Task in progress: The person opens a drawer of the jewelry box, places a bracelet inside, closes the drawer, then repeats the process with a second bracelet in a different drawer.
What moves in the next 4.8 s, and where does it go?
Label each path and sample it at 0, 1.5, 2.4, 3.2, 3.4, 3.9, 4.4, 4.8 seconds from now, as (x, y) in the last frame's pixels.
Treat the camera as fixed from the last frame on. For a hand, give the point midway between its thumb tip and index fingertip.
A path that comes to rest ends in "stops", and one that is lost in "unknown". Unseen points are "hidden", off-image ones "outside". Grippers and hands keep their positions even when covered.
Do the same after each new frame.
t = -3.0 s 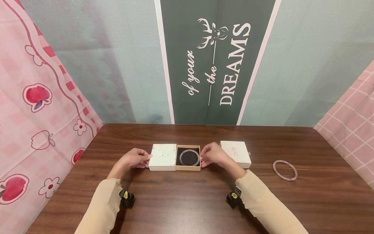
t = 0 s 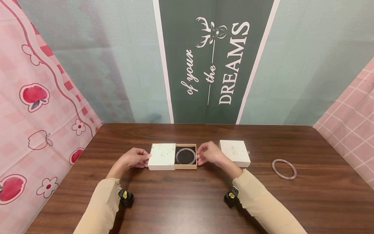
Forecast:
right hand: (203, 157) (199, 157) (198, 157) (195, 157) (195, 157) (193, 157) (192, 157) (191, 157)

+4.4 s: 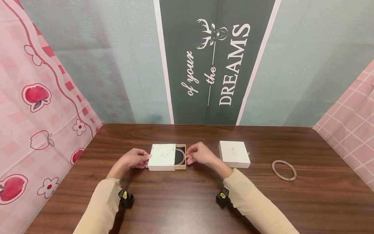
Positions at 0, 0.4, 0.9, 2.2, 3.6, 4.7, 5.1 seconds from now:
right hand: (193, 158) (191, 158) (189, 158) (185, 159) stops

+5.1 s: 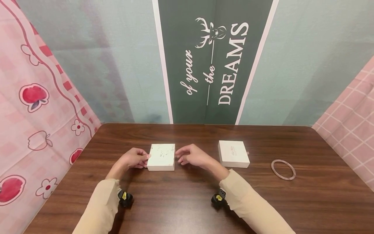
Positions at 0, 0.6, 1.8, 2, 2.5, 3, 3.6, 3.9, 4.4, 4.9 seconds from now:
left hand: (152, 160) (152, 160) (151, 160) (151, 159) (151, 159) (152, 154) (164, 148) (172, 147) (182, 148) (194, 151)
right hand: (182, 158) (194, 152) (221, 141) (227, 140) (241, 140) (250, 141) (255, 143) (256, 144) stops

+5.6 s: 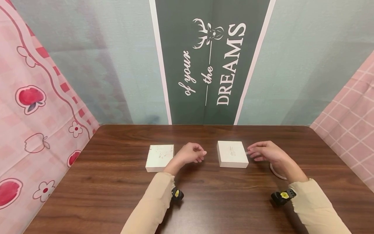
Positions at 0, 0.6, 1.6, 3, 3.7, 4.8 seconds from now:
left hand: (209, 156) (221, 158) (226, 161) stops

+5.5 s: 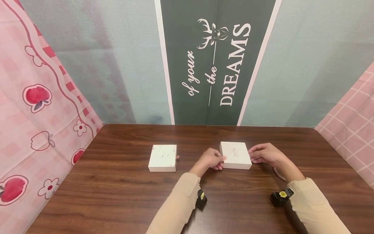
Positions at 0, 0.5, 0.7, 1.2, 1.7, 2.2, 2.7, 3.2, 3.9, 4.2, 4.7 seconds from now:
right hand: (254, 156) (254, 156) (254, 155) (254, 156) (254, 157) (256, 157) (256, 157) (257, 157) (259, 157) stops

